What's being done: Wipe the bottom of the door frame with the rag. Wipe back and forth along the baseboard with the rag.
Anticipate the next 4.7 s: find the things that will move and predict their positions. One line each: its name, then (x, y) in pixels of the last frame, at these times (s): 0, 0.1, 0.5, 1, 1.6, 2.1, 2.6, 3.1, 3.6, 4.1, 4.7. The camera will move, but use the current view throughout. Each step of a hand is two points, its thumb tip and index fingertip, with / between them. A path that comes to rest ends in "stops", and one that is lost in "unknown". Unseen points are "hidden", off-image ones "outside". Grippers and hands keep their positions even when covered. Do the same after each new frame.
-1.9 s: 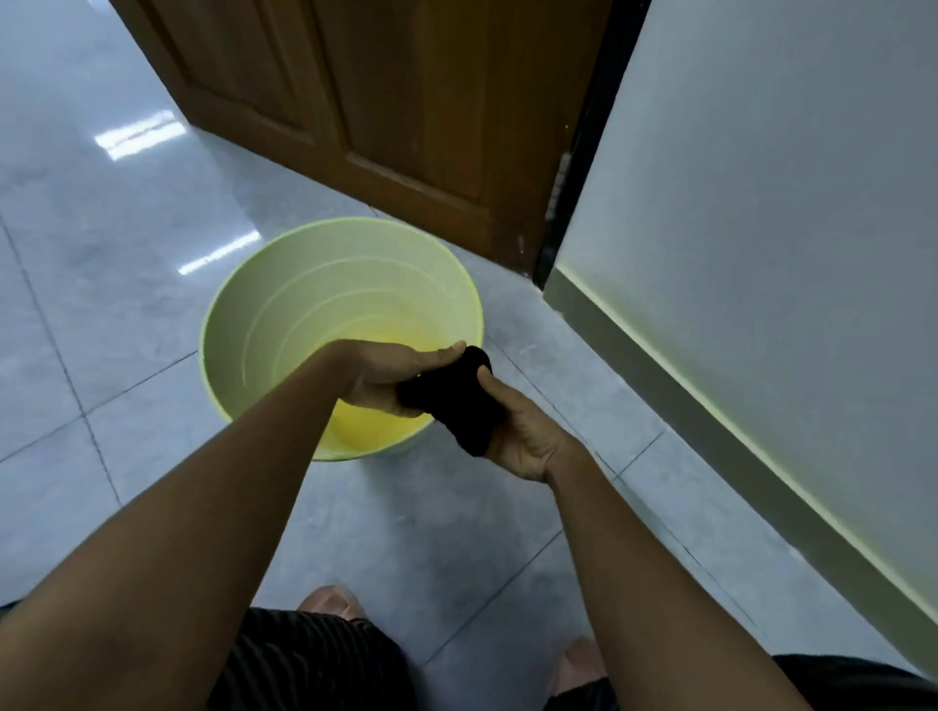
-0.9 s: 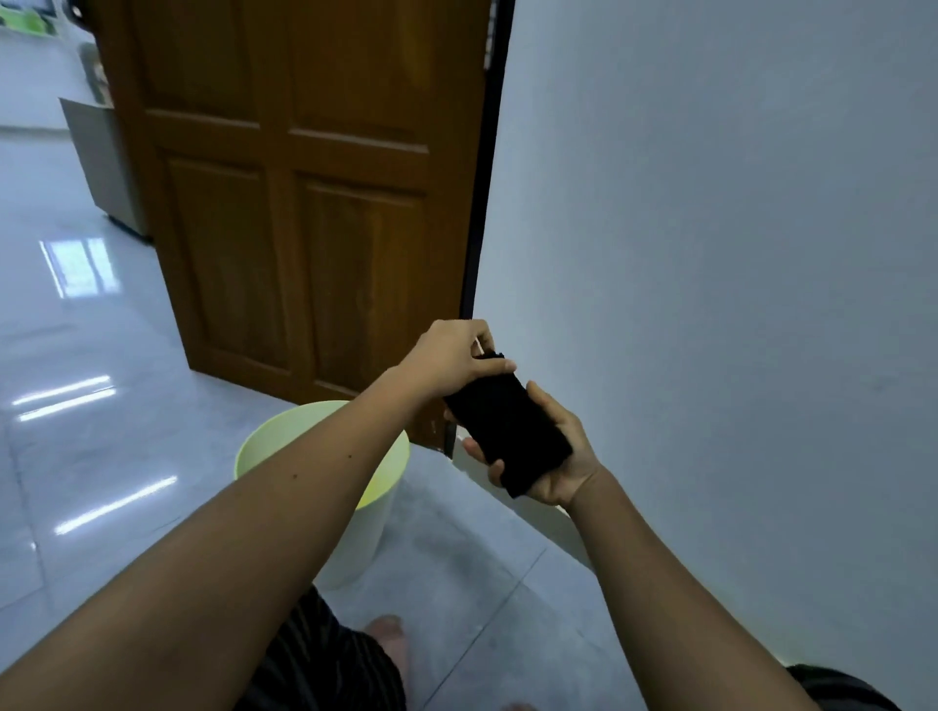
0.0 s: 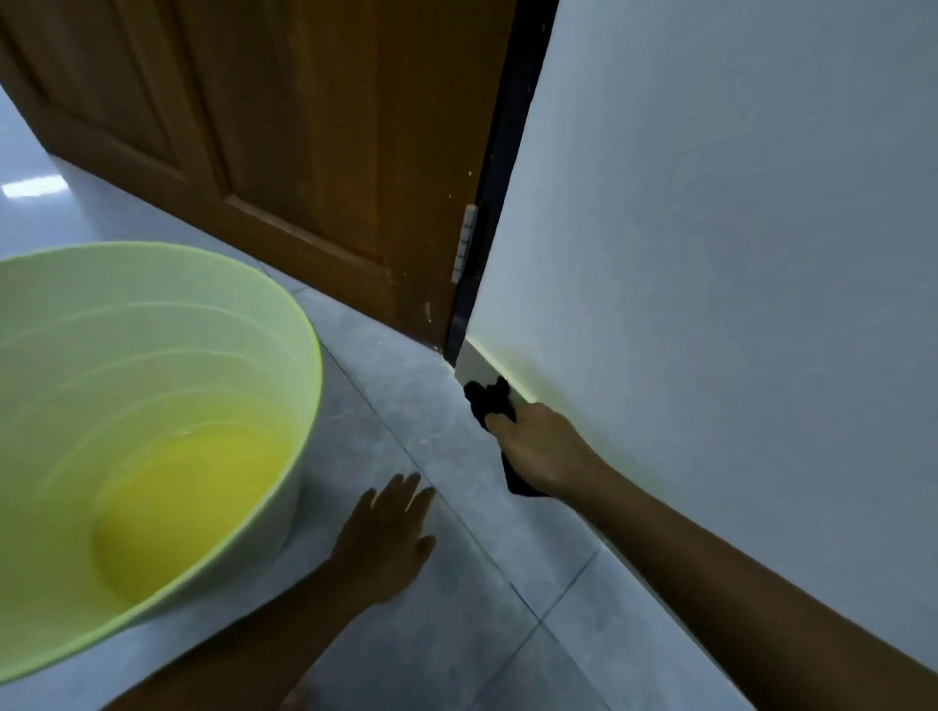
black rag: (507, 435) (479, 421) (500, 384) (530, 420) (521, 416) (512, 409) (492, 371) (497, 366) (542, 437) (572, 472) (586, 484)
left hand: (436, 523)/(427, 480) (436, 511)/(420, 467) (450, 501)/(429, 442) (450, 505)/(424, 458) (449, 501)/(424, 455) (450, 503)/(425, 459) (452, 501)/(424, 460) (453, 504)/(428, 453) (453, 507)/(430, 453) (486, 566)/(466, 503) (489, 567)/(466, 500)
right hand: (494, 407)/(501, 445) (473, 401)/(479, 404) (480, 402)/(461, 369) (520, 442)/(506, 416) (510, 437)/(491, 412) (494, 435)/(480, 410) (469, 398)/(455, 371) (472, 393)/(455, 363) (551, 452)/(542, 446) (591, 489)/(572, 483) (590, 489)/(575, 481)

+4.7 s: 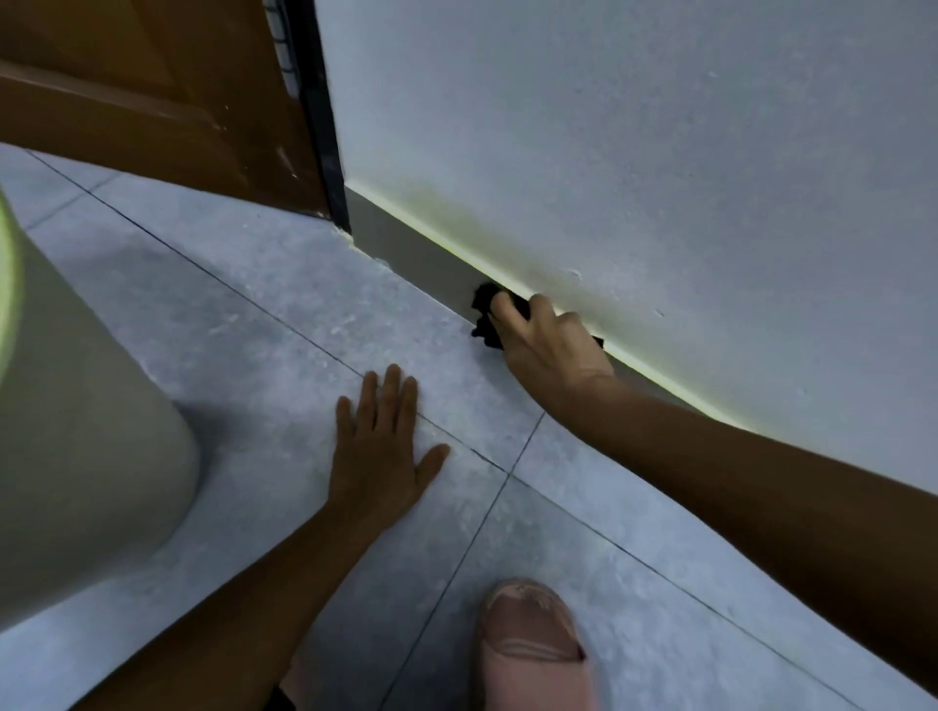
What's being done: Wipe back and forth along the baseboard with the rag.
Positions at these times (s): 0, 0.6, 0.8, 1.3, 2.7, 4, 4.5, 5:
black rag: (531, 324) (570, 360) (633, 406) (682, 442) (723, 441) (767, 496) (803, 505) (864, 535)
left hand: (445, 439)/(406, 379) (487, 474)/(456, 391) (500, 463)/(451, 390) (548, 504)/(510, 439) (585, 528)/(548, 438) (648, 569)/(626, 479) (712, 598)/(697, 515) (707, 606)/(689, 524)
right hand: (535, 326)/(520, 324) (573, 374)/(552, 342) (650, 436)/(614, 395) (699, 466)/(664, 442) (739, 471)/(689, 423) (780, 545)/(738, 497) (816, 536)/(763, 492) (886, 566)/(819, 515)

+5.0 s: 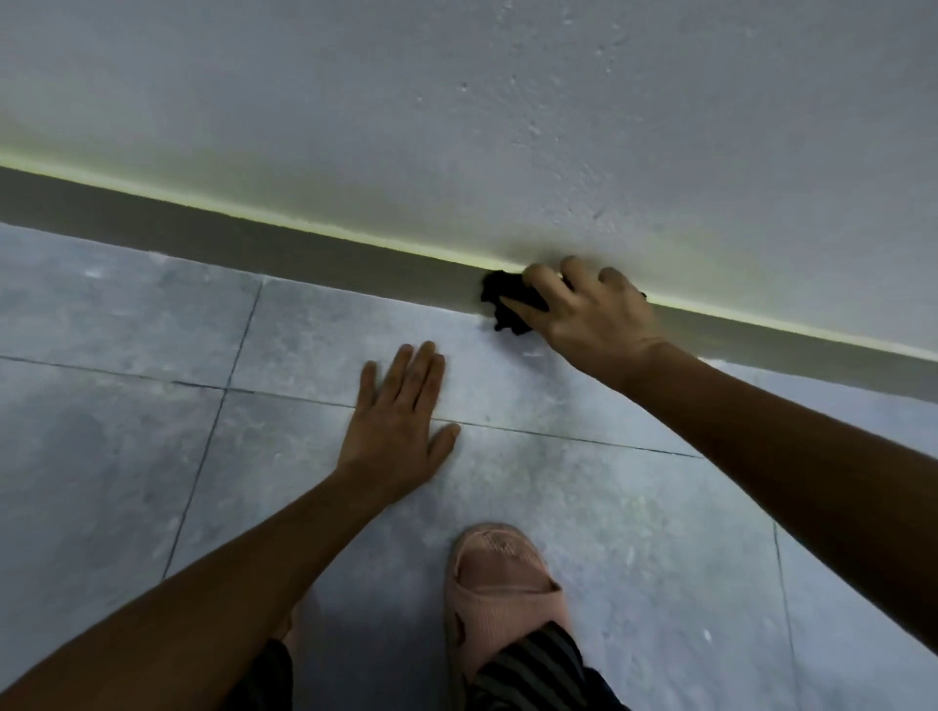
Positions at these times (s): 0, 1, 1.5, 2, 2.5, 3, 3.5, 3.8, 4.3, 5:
black rag: (551, 301) (589, 333) (624, 340) (616, 338) (613, 330) (621, 330) (667, 340) (660, 348) (726, 351) (703, 373)
left hand: (457, 424)/(435, 361) (456, 418)/(433, 358) (457, 419)/(435, 358) (462, 419)/(436, 358) (497, 407)/(469, 341) (497, 411)/(470, 342) (515, 417)/(498, 350) (554, 429)/(547, 357) (566, 431)/(555, 361) (607, 441)/(605, 373)
right hand: (569, 319)/(519, 301) (592, 359)/(557, 321) (632, 328)/(627, 314) (600, 338)/(625, 327) (596, 335)/(629, 333) (601, 334)/(632, 325) (654, 345)/(688, 342) (659, 357)/(683, 347) (721, 357)/(748, 350) (704, 372)/(719, 372)

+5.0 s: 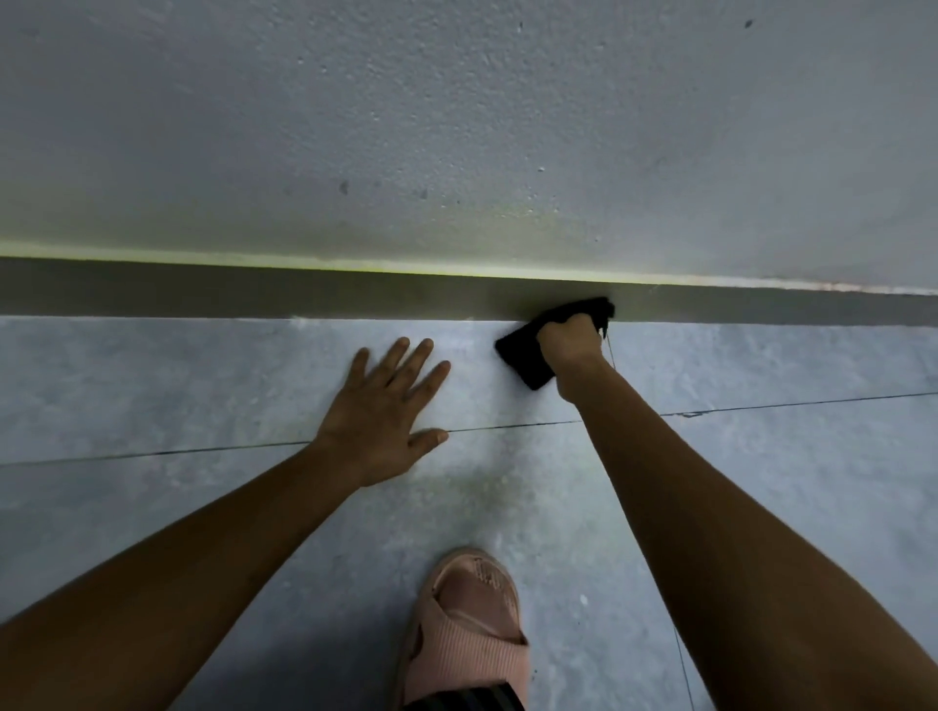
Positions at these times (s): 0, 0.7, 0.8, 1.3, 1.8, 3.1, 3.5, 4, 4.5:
black rag: (551, 337) (600, 330) (589, 339) (554, 352) (543, 347) (531, 354) (576, 357) (582, 358) (569, 361)
left hand: (447, 430)/(447, 357) (448, 428)/(446, 354) (448, 428)/(446, 354) (452, 429)/(445, 352) (412, 436)/(400, 360) (413, 438)/(406, 365) (403, 439)/(399, 367) (357, 434)/(328, 361) (359, 434)/(329, 360)
right hand: (548, 337)/(568, 333) (601, 321)/(622, 322) (583, 328)/(596, 332) (545, 347)/(563, 335) (566, 359)/(520, 318) (482, 330)/(571, 323) (551, 328)/(607, 324) (557, 324)/(617, 327) (545, 334)/(599, 327)

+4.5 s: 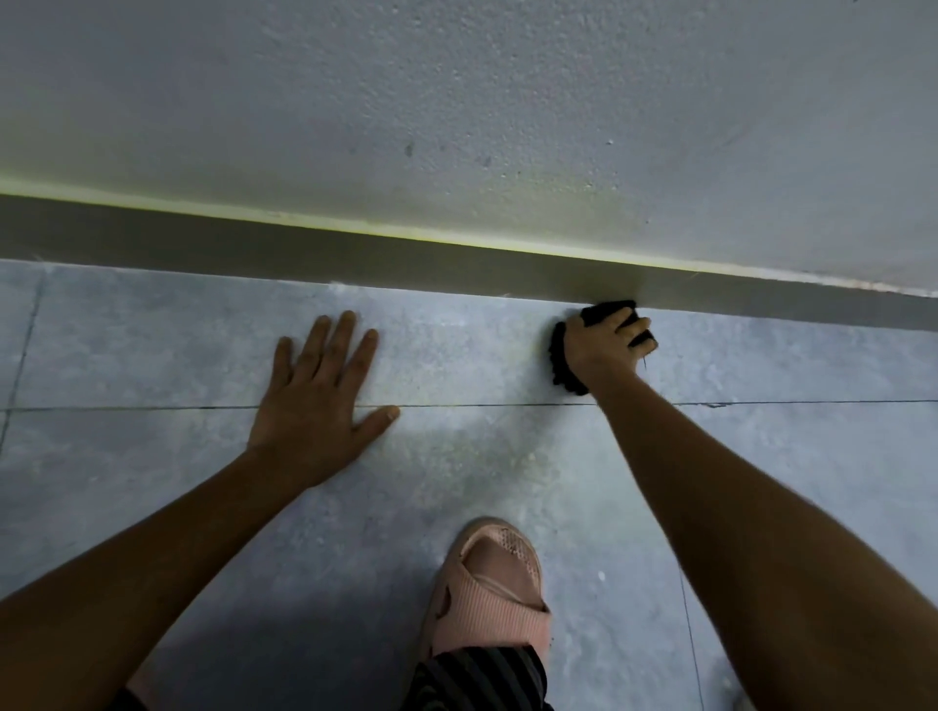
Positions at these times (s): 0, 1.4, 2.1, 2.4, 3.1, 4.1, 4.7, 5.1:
black rag: (599, 344) (559, 332) (438, 327) (314, 323) (284, 319) (168, 305) (126, 303) outside
left hand: (395, 401)/(367, 328) (346, 396)/(309, 323) (238, 391)/(180, 321) (229, 399)/(169, 314) (144, 387)/(70, 318) outside outside outside
right hand: (577, 316)/(631, 312) (533, 348)/(554, 301) (425, 350)/(418, 295) (313, 349)/(281, 305) (303, 339)/(247, 312) (201, 337)/(149, 310) (137, 349)/(111, 310) outside

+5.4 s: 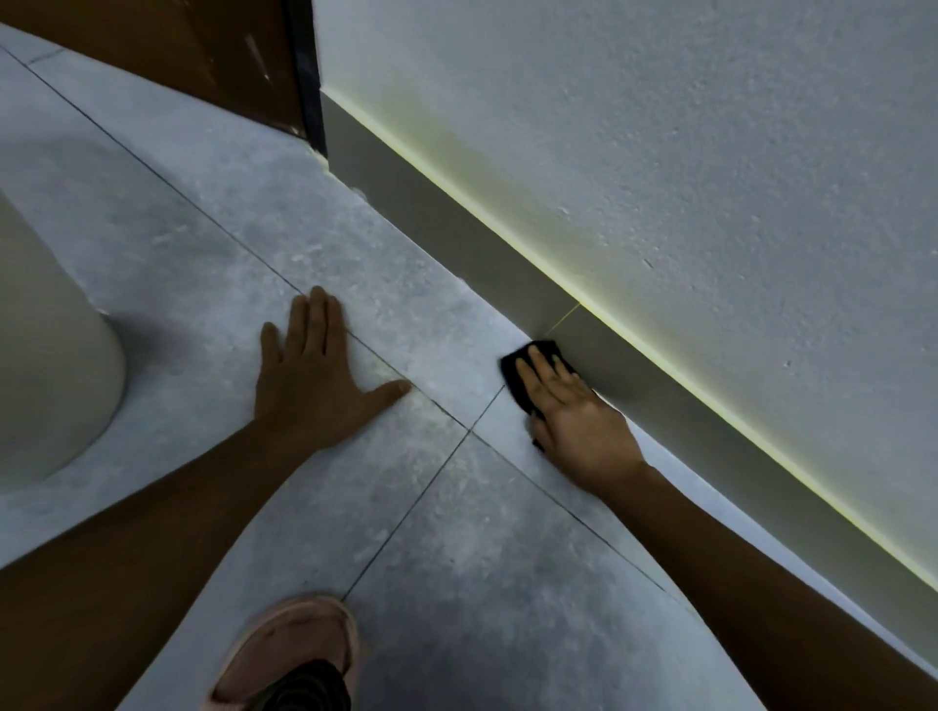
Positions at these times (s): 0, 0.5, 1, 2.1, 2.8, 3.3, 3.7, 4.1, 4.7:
black rag: (544, 386) (461, 316) (424, 284) (389, 252) (346, 278) (341, 277) (343, 255) (463, 339) (564, 461)
left hand: (408, 379)/(326, 292) (352, 340)/(293, 277) (333, 340)/(271, 280) (296, 328)/(235, 275) (295, 326)/(234, 273) (296, 325)/(236, 271) (298, 324)/(235, 265) (363, 348)/(338, 295) (456, 415)/(450, 360)
right hand: (535, 419)/(523, 369) (455, 347)/(440, 290) (405, 300)/(395, 246) (370, 277)/(356, 222) (331, 298)/(295, 260) (333, 299)/(289, 264) (324, 273)/(288, 220) (446, 365)/(425, 304) (566, 507)/(526, 428)

